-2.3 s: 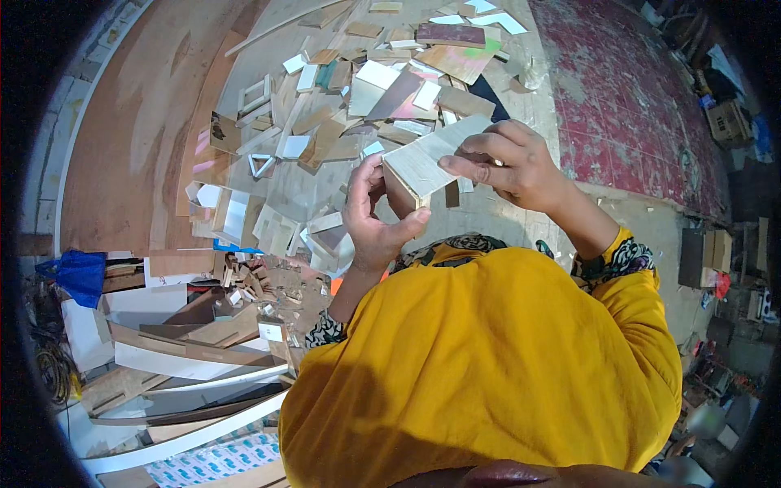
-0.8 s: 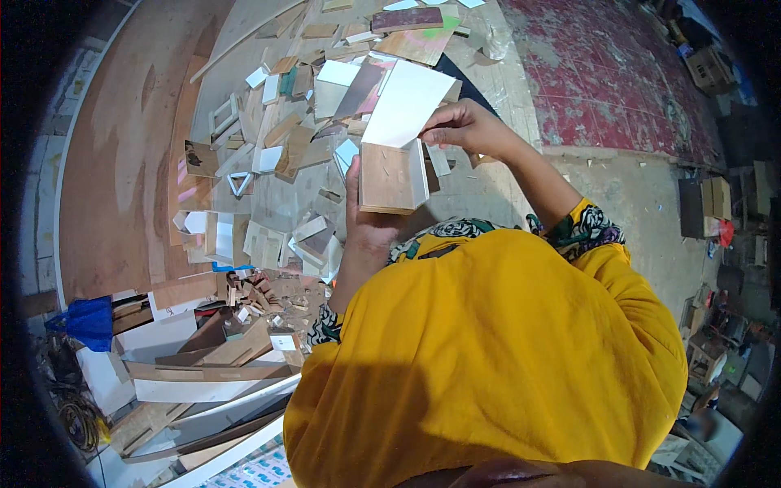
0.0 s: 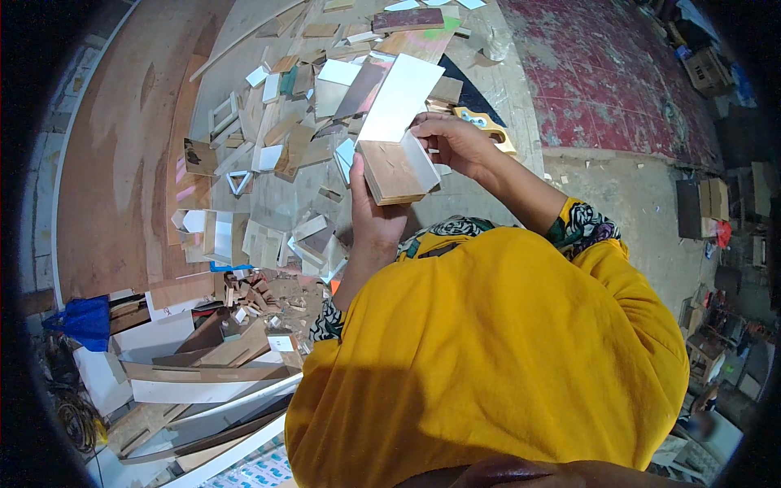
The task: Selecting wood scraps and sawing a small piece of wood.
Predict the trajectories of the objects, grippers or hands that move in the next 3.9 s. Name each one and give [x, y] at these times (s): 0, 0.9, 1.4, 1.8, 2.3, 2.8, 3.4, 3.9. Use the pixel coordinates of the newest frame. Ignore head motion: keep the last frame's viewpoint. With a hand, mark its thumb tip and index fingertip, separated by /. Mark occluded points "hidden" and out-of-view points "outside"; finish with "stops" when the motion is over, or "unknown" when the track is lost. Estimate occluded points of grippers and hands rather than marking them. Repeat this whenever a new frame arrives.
long white-faced thin panel: [400, 101] [400, 101] [407, 103] [406, 103] [406, 131] [410, 153] [398, 149] [396, 150]
small white thin panel: [420, 162] [421, 160] [428, 162] [426, 162] [438, 159] hidden hidden hidden
left hand: [351, 160]/[384, 143] [352, 160]/[384, 142] [357, 159]/[388, 144] [357, 161]/[388, 145] [357, 163]/[372, 148] [365, 173]/[373, 155] [356, 168]/[375, 150] [355, 167]/[375, 150]
right hand: [413, 129]/[407, 126] [416, 128]/[406, 125] [416, 129]/[408, 127] [412, 128]/[406, 126] [430, 139]/[433, 139] [427, 162]/[434, 159] [418, 162]/[420, 156] [414, 160]/[417, 155]

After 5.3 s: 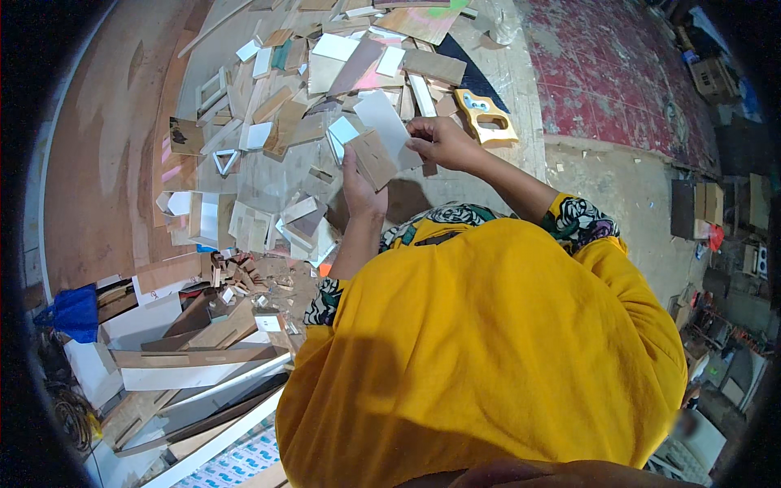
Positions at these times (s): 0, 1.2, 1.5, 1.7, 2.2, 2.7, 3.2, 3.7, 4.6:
stack of small brown plywood squares: [371, 160] [360, 152] [356, 152] [359, 153] [334, 145] [343, 148] [361, 149] [363, 154] [357, 159]
long white-faced thin panel: [386, 128] [367, 118] [366, 118] [367, 118] [346, 115] [345, 116] [352, 108] [359, 102] [355, 95]
small white thin panel: hidden [419, 154] [419, 154] [419, 154] [419, 154] [414, 141] [382, 119] [363, 137] [349, 133]
left hand: [343, 149]/[361, 132] [329, 145]/[347, 128] [325, 146]/[345, 127] [326, 147]/[348, 128] [304, 141]/[325, 121] [318, 145]/[327, 128] [335, 144]/[347, 126] [335, 150]/[352, 128] [335, 159]/[347, 129]
right hand: [408, 145]/[407, 143] [393, 129]/[387, 125] [392, 137]/[382, 131] [393, 141]/[384, 133] [412, 131]/[412, 123] [416, 143]/[425, 143] [410, 125]/[409, 126] [403, 144]/[400, 138] [405, 148]/[405, 139]

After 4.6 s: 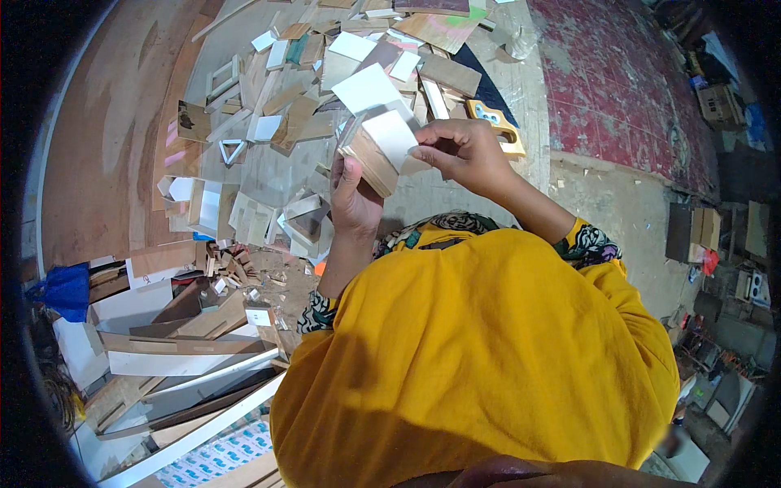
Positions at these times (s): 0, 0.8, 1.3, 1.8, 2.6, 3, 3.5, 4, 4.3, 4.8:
stack of small brown plywood squares: [369, 161] [385, 160] [391, 163] [391, 160] [385, 159] [363, 166] [370, 163] [374, 166] [376, 166] [381, 168]
long white-faced thin panel: [372, 96] [383, 97] [397, 102] [387, 99] [393, 102] [378, 133] [385, 125] [393, 127] [393, 126] [403, 123]
small white thin panel: [394, 140] [410, 137] [426, 149] [422, 140] [427, 144] [430, 127] hidden hidden hidden hidden
left hand: [347, 158]/[361, 130] [360, 155]/[375, 130] [366, 146]/[388, 131] [359, 148]/[381, 129] [354, 146]/[381, 130] [328, 158]/[353, 139] [333, 159]/[360, 137] [353, 165]/[371, 137] [360, 164]/[371, 134] [365, 165]/[373, 127]
right hand: [417, 154]/[419, 145] [428, 141]/[418, 101] [434, 152]/[412, 117] [426, 141]/[418, 101] [437, 170]/[412, 107] [429, 150]/[430, 93] [412, 141]/[403, 137] [416, 147]/[406, 141] [418, 150]/[408, 142] [418, 144]/[405, 136]

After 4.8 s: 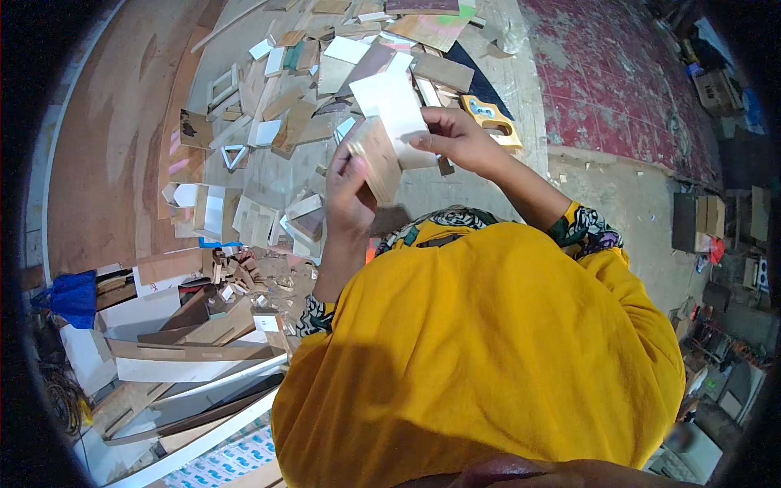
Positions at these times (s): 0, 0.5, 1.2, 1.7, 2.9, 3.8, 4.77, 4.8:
stack of small brown plywood squares: [376, 161] [363, 134] [407, 154] [404, 156] [469, 160] [489, 139] [502, 138] [501, 139]
long white-faced thin panel: [395, 117] [384, 107] [427, 107] [424, 131] [491, 140] [529, 115] [517, 104] [515, 103]
left hand: [359, 158]/[367, 123] [317, 128]/[352, 114] [416, 184]/[391, 110] [412, 158]/[403, 125] [464, 146]/[472, 138] [477, 117]/[489, 112] [511, 129]/[492, 113] [510, 130]/[490, 113]
right hand: [411, 137]/[399, 131] [408, 165]/[395, 119] [439, 152]/[436, 121] [477, 158]/[477, 142] [517, 139]/[500, 127] [543, 114]/[529, 98] [529, 132]/[512, 118] [526, 139]/[510, 121]

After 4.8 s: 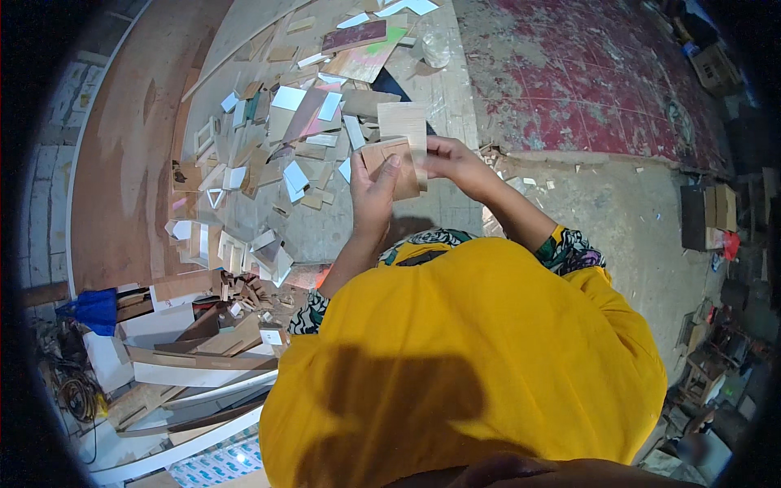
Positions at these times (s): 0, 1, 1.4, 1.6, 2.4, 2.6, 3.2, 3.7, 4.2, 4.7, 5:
stack of small brown plywood squares: [392, 168] [403, 157] [407, 162] [407, 165] [406, 178] [406, 179] [407, 179] [384, 166] [390, 173] [404, 162] [407, 161]
long white-faced thin panel: [404, 128] [385, 114] [386, 110] [387, 111] [384, 120] [385, 121] [385, 120] [349, 115] [365, 121] [388, 113] [395, 111]
left hand: [395, 159]/[383, 144] [354, 123]/[406, 117] [362, 126]/[411, 120] [359, 127]/[410, 121] [422, 179]/[420, 144] [419, 181]/[418, 143] [417, 180]/[418, 144] [375, 170]/[394, 106] [392, 181]/[400, 116] [385, 169]/[389, 143] [394, 170]/[392, 143]
right hand: [418, 163]/[405, 147] [426, 193]/[403, 121] [423, 197]/[407, 122] [424, 197]/[409, 125] [429, 200]/[405, 141] [432, 202]/[404, 145] [435, 201]/[405, 143] [437, 185]/[433, 114] [413, 194]/[406, 173] [421, 180]/[416, 157] [424, 177]/[416, 152]

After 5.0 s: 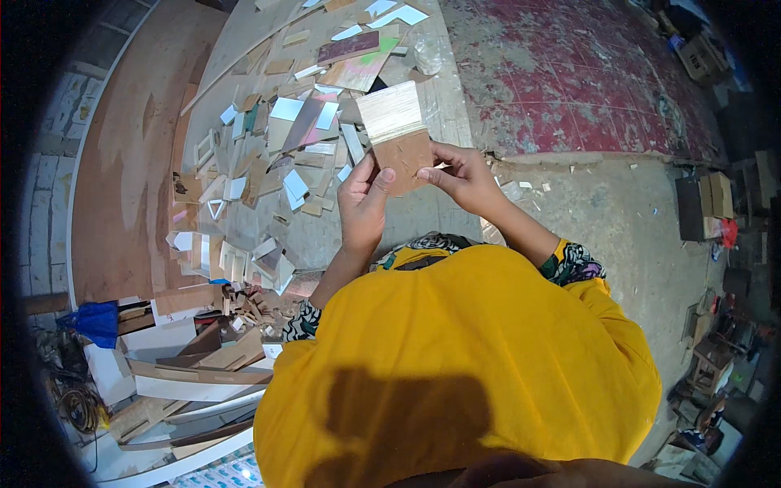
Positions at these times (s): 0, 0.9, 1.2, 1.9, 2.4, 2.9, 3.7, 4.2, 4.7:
stack of small brown plywood squares: [404, 160] [388, 155] [375, 161] [381, 190] [388, 185] [394, 187] [375, 224] [375, 224] [389, 227]
long white-faced thin panel: [390, 112] [379, 133] [356, 141] [376, 151] [402, 159] [408, 164] [388, 208] [393, 209] [408, 221]
hand saw with yellow handle: [371, 83] [371, 83] [371, 83] [371, 83] [371, 83] [371, 83] [399, 131] [430, 124] [414, 190]
grey-brown rectangular board: [351, 104] [351, 104] [351, 104] [351, 104] [351, 104] [351, 104] [351, 104] [390, 109] [384, 174]
left hand: [392, 168]/[389, 143] [405, 152]/[389, 142] [385, 146]/[385, 147] [367, 144]/[386, 139] [415, 171]/[415, 157] [423, 189]/[420, 162] [384, 234]/[369, 214] [386, 233]/[371, 211] [402, 242]/[389, 221]
right hand: [421, 175]/[412, 152] [401, 178]/[411, 163] [394, 185]/[399, 165] [409, 198]/[393, 168] [422, 211]/[393, 150] [426, 211]/[398, 170] [421, 174]/[419, 167] [458, 160]/[460, 152] [447, 218]/[451, 207]

